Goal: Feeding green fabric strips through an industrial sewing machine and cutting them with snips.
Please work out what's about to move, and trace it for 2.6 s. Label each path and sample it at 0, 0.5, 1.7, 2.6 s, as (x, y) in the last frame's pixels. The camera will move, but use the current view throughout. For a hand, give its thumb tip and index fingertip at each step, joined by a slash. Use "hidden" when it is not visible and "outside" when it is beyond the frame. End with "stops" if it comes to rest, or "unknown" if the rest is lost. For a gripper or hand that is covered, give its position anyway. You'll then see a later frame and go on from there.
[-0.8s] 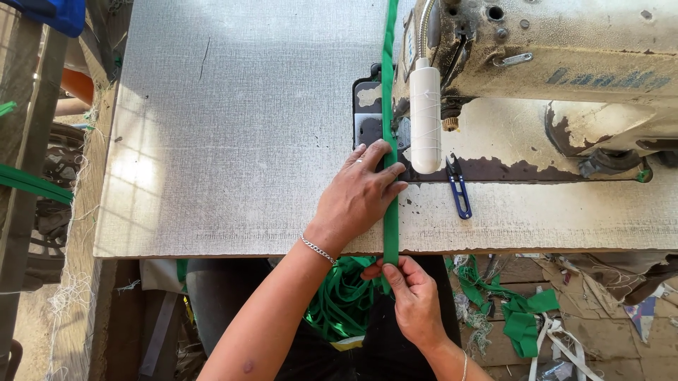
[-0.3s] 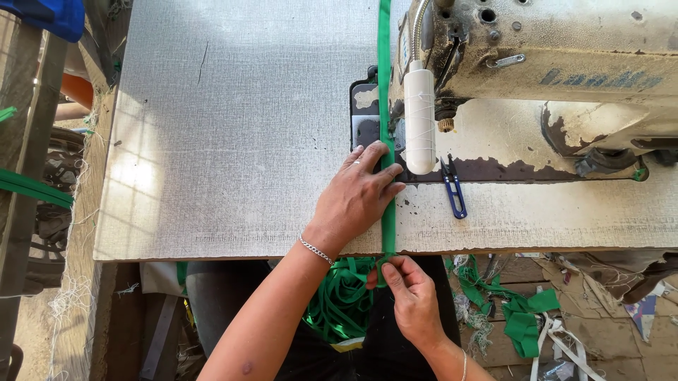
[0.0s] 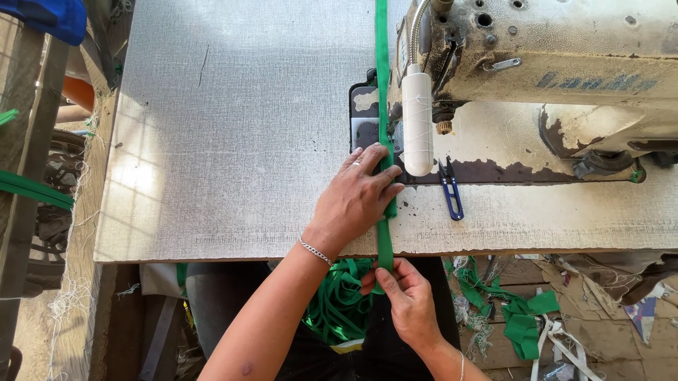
left hand: (402, 186)/(398, 170) (400, 180)/(398, 168) (393, 178)/(389, 153) (379, 210)/(376, 184)
right hand: (379, 270)/(372, 269) (375, 282)/(366, 286) (376, 273)/(370, 271) (371, 274)/(363, 264)

